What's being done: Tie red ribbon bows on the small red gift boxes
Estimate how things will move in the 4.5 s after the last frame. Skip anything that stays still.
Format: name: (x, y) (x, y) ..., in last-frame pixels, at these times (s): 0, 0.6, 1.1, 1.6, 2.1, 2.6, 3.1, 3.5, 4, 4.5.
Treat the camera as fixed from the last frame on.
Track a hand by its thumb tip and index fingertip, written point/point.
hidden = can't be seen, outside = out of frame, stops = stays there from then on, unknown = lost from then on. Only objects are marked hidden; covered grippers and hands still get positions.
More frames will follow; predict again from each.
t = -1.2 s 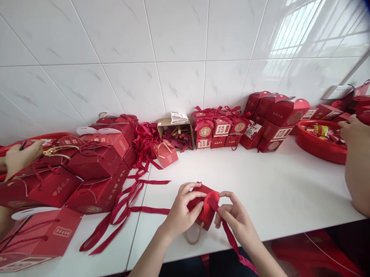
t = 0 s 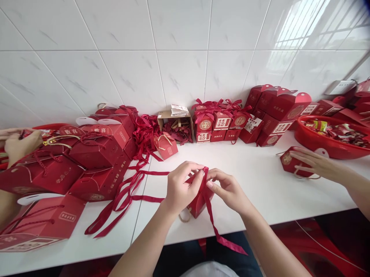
red satin ribbon: (207, 199) (216, 194) (199, 190) (199, 199) (209, 195) (210, 193) (207, 192) (206, 187) stops
left hand: (200, 172)/(204, 171) (182, 183)/(183, 182) (180, 185)/(178, 182) (181, 183)/(181, 192) (178, 182)/(178, 180) (193, 193)/(185, 201) (193, 188)/(188, 196) (190, 190)/(187, 204) (169, 186)/(165, 186) (186, 193)/(188, 190)
right hand: (208, 182)/(205, 183) (252, 183)/(247, 192) (193, 181)/(195, 189) (194, 182)/(193, 186) (216, 198)/(217, 199) (224, 197)/(224, 195) (218, 187)/(227, 195) (216, 182)/(221, 191) (231, 179)/(231, 184) (225, 189)/(220, 182)

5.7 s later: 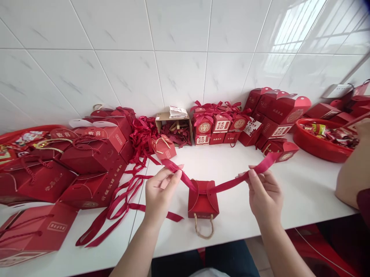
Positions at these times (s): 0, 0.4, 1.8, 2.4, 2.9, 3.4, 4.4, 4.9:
red satin ribbon: (206, 191) (209, 192) (208, 168) (204, 173) (203, 196) (202, 196) (217, 195) (209, 191)
left hand: (180, 173)/(181, 165) (194, 161)/(197, 153) (215, 173)/(198, 132) (199, 169)/(196, 147) (152, 194)/(154, 183) (193, 198)/(191, 189) (211, 204)/(209, 195) (203, 189)/(201, 182)
right hand: (248, 173)/(247, 168) (235, 161)/(232, 161) (215, 170)/(205, 167) (220, 176)/(207, 175) (260, 197)/(259, 194) (216, 195)/(217, 198) (231, 199)/(228, 208) (213, 194)/(208, 185)

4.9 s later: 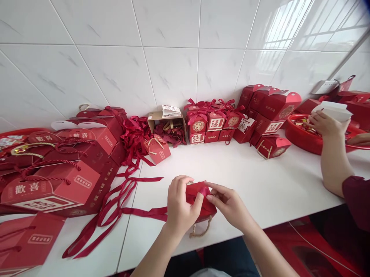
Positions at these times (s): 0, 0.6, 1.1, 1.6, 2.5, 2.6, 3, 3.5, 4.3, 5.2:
small red gift box with round gold emblem: (202, 202) (196, 204) (193, 206) (192, 215) (195, 209) (194, 208) (193, 209) (195, 204) (197, 206) (195, 210)
red satin ribbon: (203, 192) (198, 197) (193, 192) (204, 194) (195, 201) (194, 200) (194, 200) (197, 191) (199, 195) (196, 206)
left hand: (198, 189)/(195, 182) (185, 194)/(181, 200) (188, 195)/(184, 213) (207, 179)/(214, 184) (192, 203)/(196, 203) (191, 203)/(195, 204) (188, 201)/(193, 203) (189, 193)/(186, 187) (192, 195)/(194, 196) (191, 200)/(194, 203)
right hand: (208, 194)/(202, 184) (203, 196)/(199, 202) (198, 196)/(196, 197) (197, 199)/(200, 209) (197, 196)/(199, 199) (197, 198)/(195, 198) (198, 201)/(193, 202) (196, 196)/(194, 206) (198, 206)/(192, 201) (211, 229)/(218, 237)

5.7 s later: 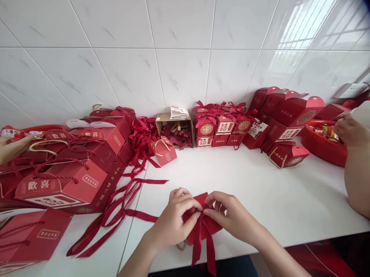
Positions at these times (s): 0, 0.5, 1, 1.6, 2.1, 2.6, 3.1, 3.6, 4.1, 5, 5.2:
red satin ribbon: (202, 216) (203, 218) (200, 221) (200, 219) (202, 224) (200, 220) (200, 218) (203, 221) (205, 216) stops
left hand: (197, 212)/(201, 216) (196, 213)/(201, 217) (195, 209)/(199, 213) (189, 216)/(194, 215) (195, 224)/(195, 224) (192, 216)/(189, 215) (202, 210)/(189, 217) (204, 215)/(199, 219) (203, 215)/(203, 214) (203, 219)/(199, 220) (202, 218)/(193, 223)
right hand: (206, 210)/(205, 212) (209, 215)/(210, 217) (216, 220)/(195, 223) (218, 223)/(194, 229) (217, 224)/(193, 230) (214, 223)/(193, 230) (212, 212)/(209, 211) (216, 201)/(221, 206) (221, 200)/(220, 212) (216, 213)/(205, 207) (215, 212)/(206, 211)

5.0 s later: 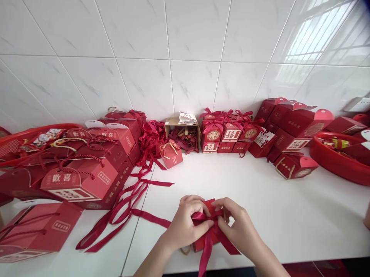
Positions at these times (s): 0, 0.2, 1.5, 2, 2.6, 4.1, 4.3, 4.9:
small red gift box with round gold emblem: (208, 226) (208, 227) (211, 230) (211, 225) (212, 225) (213, 154) stops
red satin ribbon: (210, 222) (211, 222) (211, 225) (213, 219) (214, 221) (213, 147) stops
left hand: (210, 223)/(206, 224) (209, 222)/(200, 225) (208, 223)/(202, 228) (213, 219)/(210, 224) (212, 219)/(208, 224) (176, 209)/(171, 200) (176, 210)/(172, 199) (176, 215)/(176, 207)
right hand: (222, 218)/(211, 211) (222, 217)/(213, 215) (219, 208)/(223, 217) (229, 210)/(238, 222) (232, 210)/(237, 227) (216, 157)/(221, 146) (211, 159)/(222, 144) (168, 161)/(180, 144)

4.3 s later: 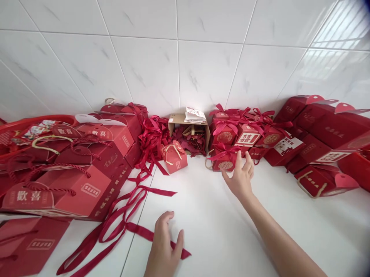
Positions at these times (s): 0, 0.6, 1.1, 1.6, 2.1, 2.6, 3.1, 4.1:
small red gift box with lettered flaps: (175, 158) (178, 156) (215, 223) (220, 233) (220, 233) (220, 234) (226, 238) (223, 247)
red satin ribbon: (128, 226) (128, 226) (128, 226) (128, 226) (128, 226) (129, 225) (146, 224) (151, 229)
left hand: (179, 230)/(174, 214) (178, 237)/(178, 227) (196, 247)/(185, 219) (202, 257)/(200, 260) (177, 276)/outside (169, 252)/(175, 247) (187, 247)/(187, 245) (197, 237)/(194, 234)
right hand: (222, 167)/(237, 150) (171, 166)/(186, 147) (217, 244)/(232, 212) (243, 258)/(240, 250) (245, 261)/(247, 230) (239, 259)/(254, 219) (239, 263)/(243, 212) (226, 247)/(217, 238)

